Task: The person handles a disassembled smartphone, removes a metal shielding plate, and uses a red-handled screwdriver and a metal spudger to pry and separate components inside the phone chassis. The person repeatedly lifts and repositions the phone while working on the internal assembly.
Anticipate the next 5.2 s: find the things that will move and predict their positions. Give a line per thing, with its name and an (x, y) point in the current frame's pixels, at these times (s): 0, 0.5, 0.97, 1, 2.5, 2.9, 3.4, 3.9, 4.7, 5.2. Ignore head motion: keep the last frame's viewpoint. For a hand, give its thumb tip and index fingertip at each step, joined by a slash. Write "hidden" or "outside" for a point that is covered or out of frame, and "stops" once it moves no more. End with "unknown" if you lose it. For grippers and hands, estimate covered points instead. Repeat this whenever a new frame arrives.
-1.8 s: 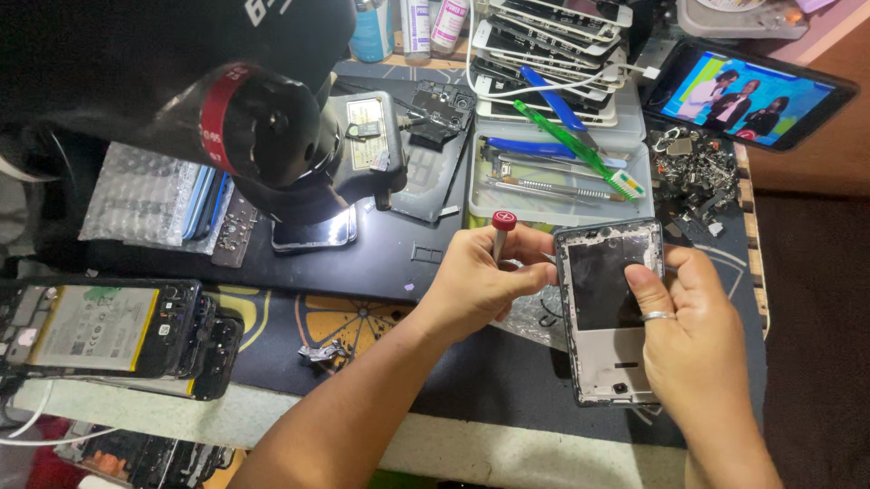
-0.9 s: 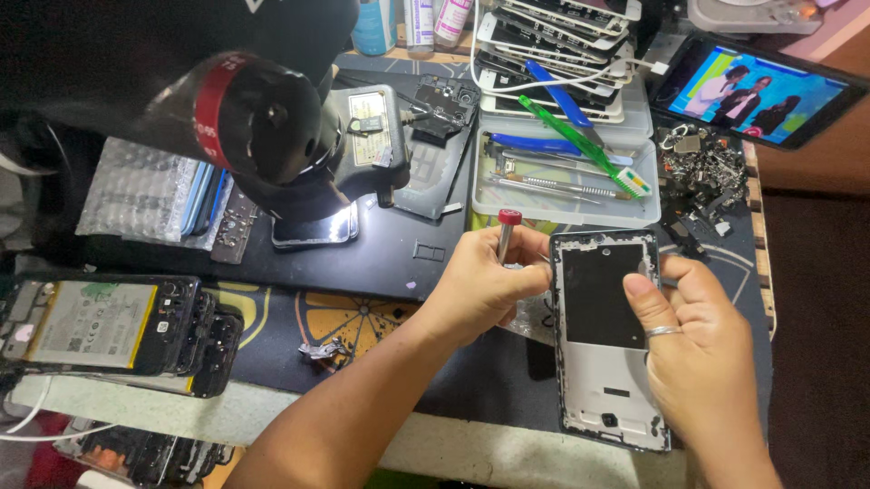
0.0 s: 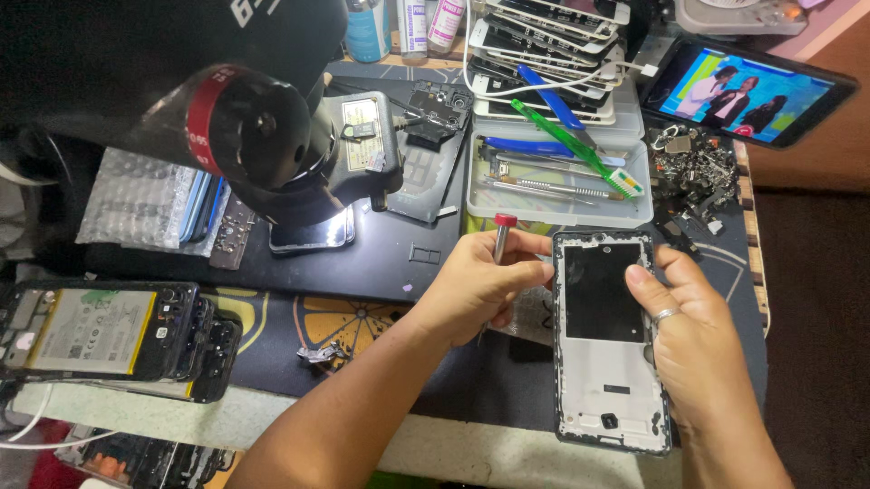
disassembled smartphone chassis: (610, 340) (611, 321) (630, 309) (630, 309) (630, 274) (639, 259) (638, 258) (648, 276) (584, 339) (581, 348)
red-capped screwdriver: (499, 250) (501, 250) (513, 258) (513, 258) (504, 285) (491, 292) (500, 291) (495, 271) (578, 140) (545, 207)
left hand: (545, 267)/(552, 254) (554, 279)/(559, 244) (568, 298)/(590, 235) (568, 298)/(591, 235) (549, 277)/(581, 272) (515, 263)/(534, 279) (562, 273)/(535, 283) (550, 270)/(527, 252) (561, 167)/(548, 150) (529, 195)/(517, 193)
right hand: (635, 270)/(621, 251) (633, 256)/(612, 242) (623, 265)/(597, 242) (623, 265)/(597, 242) (723, 230)/(628, 191) (701, 232)/(666, 194) (695, 243)/(690, 202) (686, 244)/(693, 200) (597, 277)/(591, 243) (598, 286)/(595, 255)

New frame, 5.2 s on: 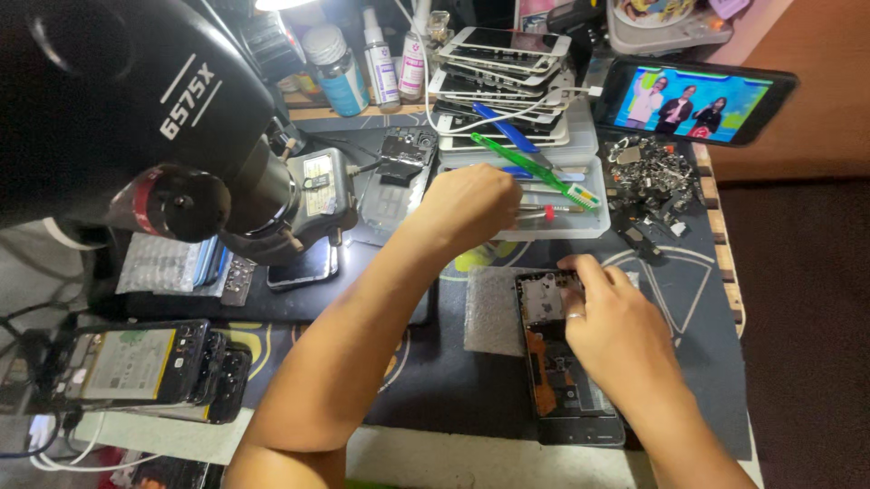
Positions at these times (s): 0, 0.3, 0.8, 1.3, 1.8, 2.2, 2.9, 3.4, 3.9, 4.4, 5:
disassembled smartphone chassis: (563, 357) (564, 358) (551, 355) (552, 348) (541, 348) (525, 327) (543, 311) stops
metal spudger: hidden hidden hidden (515, 205) (313, 297) (420, 396) (445, 420) (450, 418) stops
left hand: (507, 216)/(496, 214) (493, 197)/(489, 204) (513, 178)/(509, 174) (527, 224)/(510, 207) (412, 290)/(409, 278) (458, 371)/(452, 362) (468, 394)/(467, 382) (472, 390)/(471, 378) (471, 390)/(470, 377) (474, 386)/(468, 378) (476, 384)/(470, 376)
right hand: (573, 297)/(571, 266) (572, 297)/(574, 266) (572, 292)/(576, 266) (547, 294)/(554, 252) (561, 306)/(554, 287) (524, 330)/(533, 281) (508, 343)/(522, 292) stops

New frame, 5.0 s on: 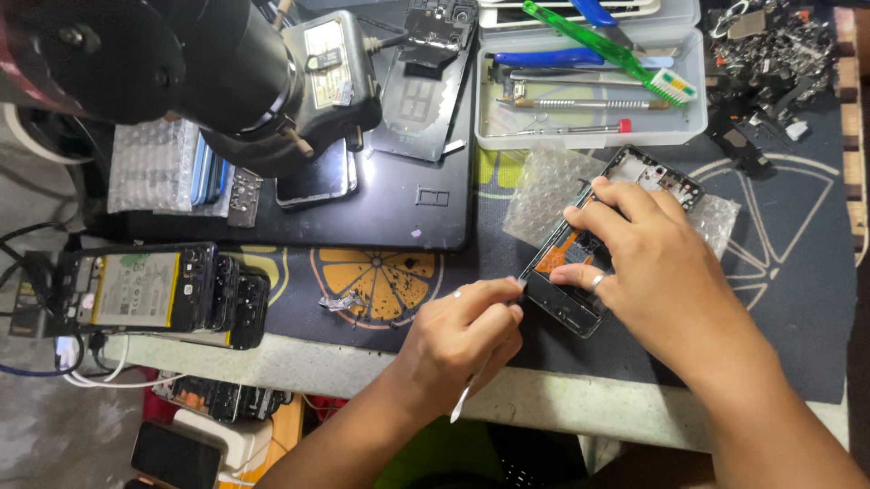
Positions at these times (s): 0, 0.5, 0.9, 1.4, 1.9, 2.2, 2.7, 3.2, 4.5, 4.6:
metal spudger: (484, 356) (488, 350) (487, 347) (487, 349) (486, 343) (490, 337) (482, 349) (491, 335) (480, 330) (475, 329)
left hand: (515, 322)/(508, 314) (517, 321)/(509, 313) (517, 319)/(510, 314) (521, 320)/(511, 313) (517, 314)/(511, 311) (515, 306)/(509, 309) (516, 305)/(512, 307) (512, 303)/(511, 306) (517, 298)/(507, 304) (519, 299)/(507, 303)

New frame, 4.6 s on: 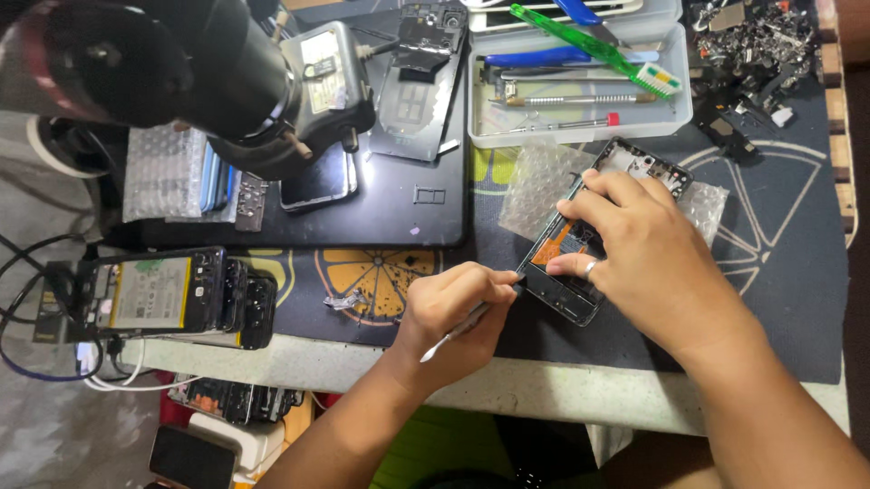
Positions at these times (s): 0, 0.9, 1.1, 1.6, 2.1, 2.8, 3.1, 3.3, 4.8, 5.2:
metal spudger: (469, 321) (474, 329) (475, 333) (478, 335) (479, 333) (485, 325) (490, 315) (485, 328) (488, 320) (490, 303)
left hand: (511, 291)/(498, 294) (514, 291)/(500, 297) (515, 293)/(498, 300) (515, 293)/(503, 302) (512, 290)/(503, 300) (515, 287)/(506, 294) (518, 281)/(508, 288) (514, 287)/(505, 295) (516, 280)/(514, 283) (525, 273)/(508, 281)

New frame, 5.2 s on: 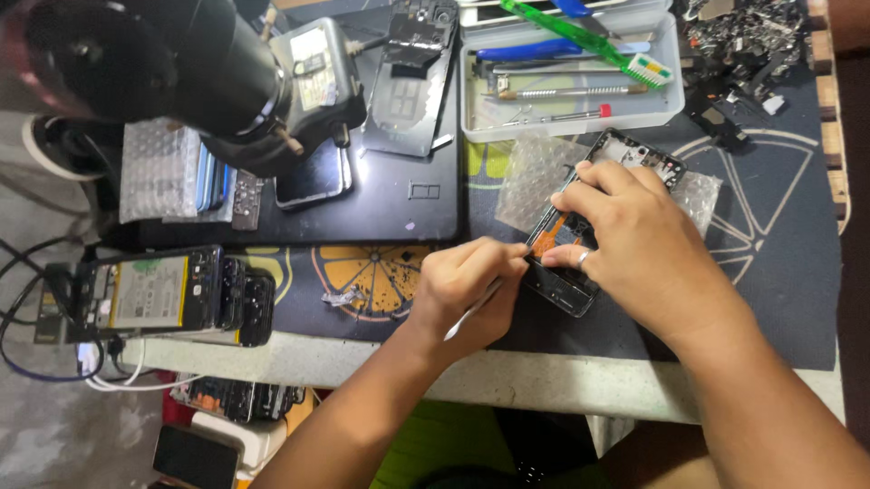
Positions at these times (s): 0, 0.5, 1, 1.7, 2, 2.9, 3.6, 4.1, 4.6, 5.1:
metal spudger: (487, 295) (482, 283) (474, 285) (488, 327) (481, 323) (474, 296) (485, 285) (496, 291) (480, 295) (484, 288)
left hand: (522, 264)/(505, 273) (523, 260)/(504, 266) (520, 264)/(499, 266) (518, 273)/(508, 279) (513, 282)/(503, 286) (520, 269)/(501, 270) (523, 258)/(507, 261) (529, 257)/(521, 264) (524, 260)/(506, 268) (525, 255)/(507, 262)

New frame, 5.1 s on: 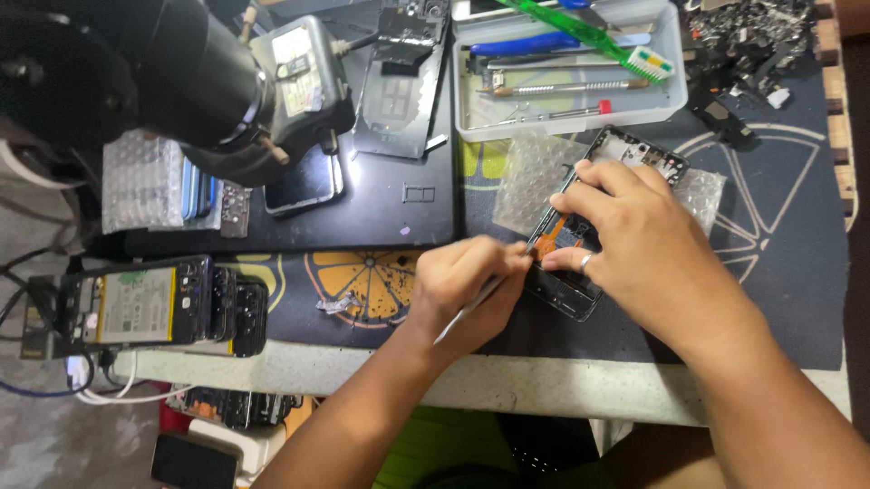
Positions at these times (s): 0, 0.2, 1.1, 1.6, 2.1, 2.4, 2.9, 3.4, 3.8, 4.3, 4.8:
metal spudger: (483, 295) (488, 297) (504, 289) (499, 304) (502, 292) (502, 295) (497, 291) (515, 272) (509, 275) (498, 296) (498, 295)
left hand: (525, 260)/(506, 269) (530, 260)/(508, 271) (536, 254)/(530, 257) (533, 257)/(524, 267) (535, 253)/(525, 262) (536, 255)/(524, 267) (535, 249)/(523, 260) (545, 243)/(526, 255) (545, 245)/(526, 258) (532, 259)/(514, 273) (532, 260)/(518, 271)

